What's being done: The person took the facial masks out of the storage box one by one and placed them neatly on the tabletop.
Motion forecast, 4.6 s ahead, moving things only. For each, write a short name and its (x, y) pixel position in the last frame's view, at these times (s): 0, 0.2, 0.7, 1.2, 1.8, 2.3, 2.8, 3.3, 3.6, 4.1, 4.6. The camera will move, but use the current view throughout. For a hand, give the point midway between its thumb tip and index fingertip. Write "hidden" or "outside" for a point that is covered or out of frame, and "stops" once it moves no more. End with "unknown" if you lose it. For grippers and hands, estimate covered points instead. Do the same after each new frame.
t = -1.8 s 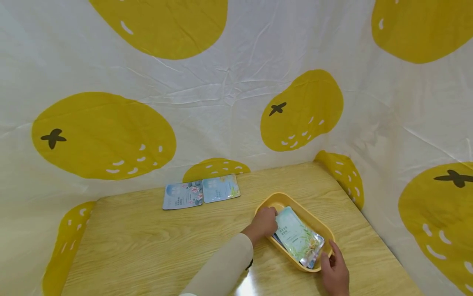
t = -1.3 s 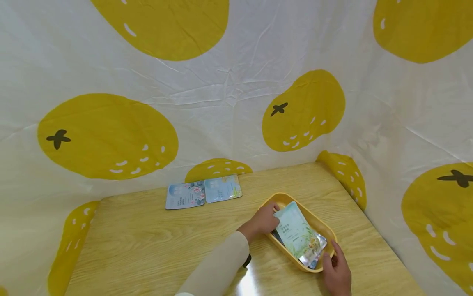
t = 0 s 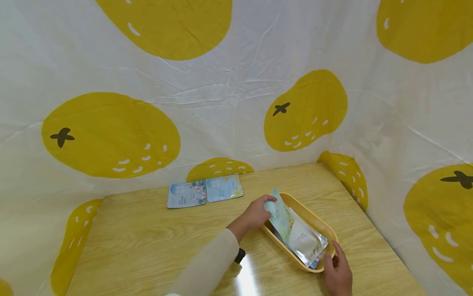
green facial mask packet: (279, 216) (272, 214) (261, 211) (253, 210) (245, 210) (225, 205) (201, 217) (193, 222) (190, 224) stops
left hand: (273, 209) (267, 207) (251, 205) (240, 207) (232, 207) (211, 206) (189, 218) (178, 227) (175, 230) stops

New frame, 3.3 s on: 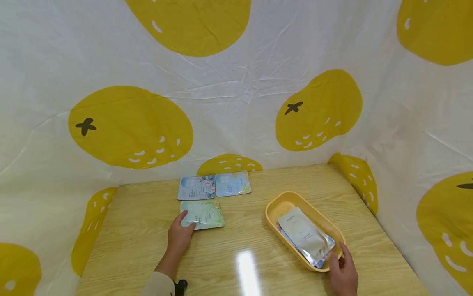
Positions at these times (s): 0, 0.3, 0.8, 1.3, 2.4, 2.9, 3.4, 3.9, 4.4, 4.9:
left hand: (187, 219) (184, 222) (183, 222) (184, 222) (186, 219) (187, 218) (198, 212) (219, 209) (251, 212) (269, 215)

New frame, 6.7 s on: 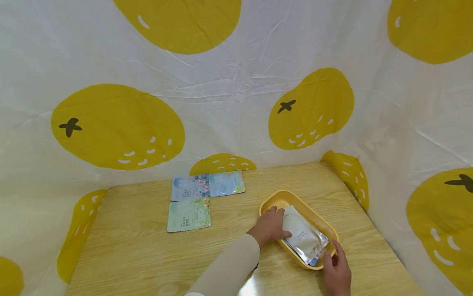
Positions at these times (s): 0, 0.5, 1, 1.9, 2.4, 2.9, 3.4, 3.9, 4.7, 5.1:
silvery white facial mask packet: (300, 234) (300, 234) (300, 234) (302, 232) (297, 228) (294, 226) (293, 225) (296, 219) (279, 202) (270, 197)
left hand: (287, 227) (286, 230) (284, 231) (287, 221) (285, 216) (284, 217) (286, 217) (283, 211) (263, 199) (255, 196)

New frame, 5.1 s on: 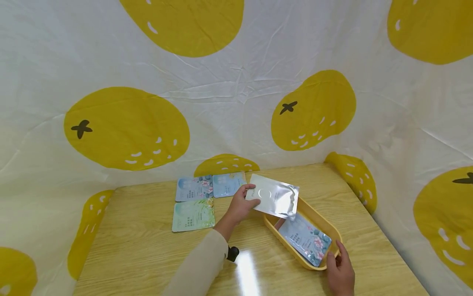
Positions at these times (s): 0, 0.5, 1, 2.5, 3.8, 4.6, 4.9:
silvery white facial mask packet: (273, 197) (258, 194) (243, 194) (238, 209) stops
left hand: (258, 196) (243, 196) (229, 198) (226, 213) (226, 214) (223, 215) (221, 214)

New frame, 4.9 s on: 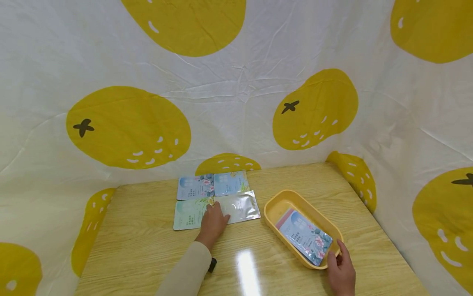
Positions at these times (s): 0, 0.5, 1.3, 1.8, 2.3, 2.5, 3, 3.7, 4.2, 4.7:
left hand: (222, 213) (242, 201) (286, 220) (289, 230) (289, 234) (288, 234) (289, 236) (290, 240) (294, 232) (291, 226)

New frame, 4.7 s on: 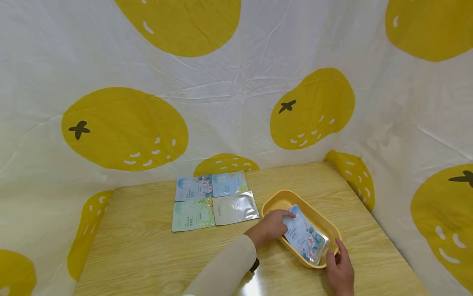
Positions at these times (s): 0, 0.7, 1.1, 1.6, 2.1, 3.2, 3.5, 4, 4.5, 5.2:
blue floral facial mask packet: (303, 233) (298, 224) (290, 217) (273, 212) (250, 213) (212, 229) (204, 235) (198, 243) (195, 247) (192, 249)
left hand: (289, 226) (290, 219) (281, 211) (263, 208) (242, 208) (201, 231) (191, 238) (183, 248) (178, 252) (176, 257)

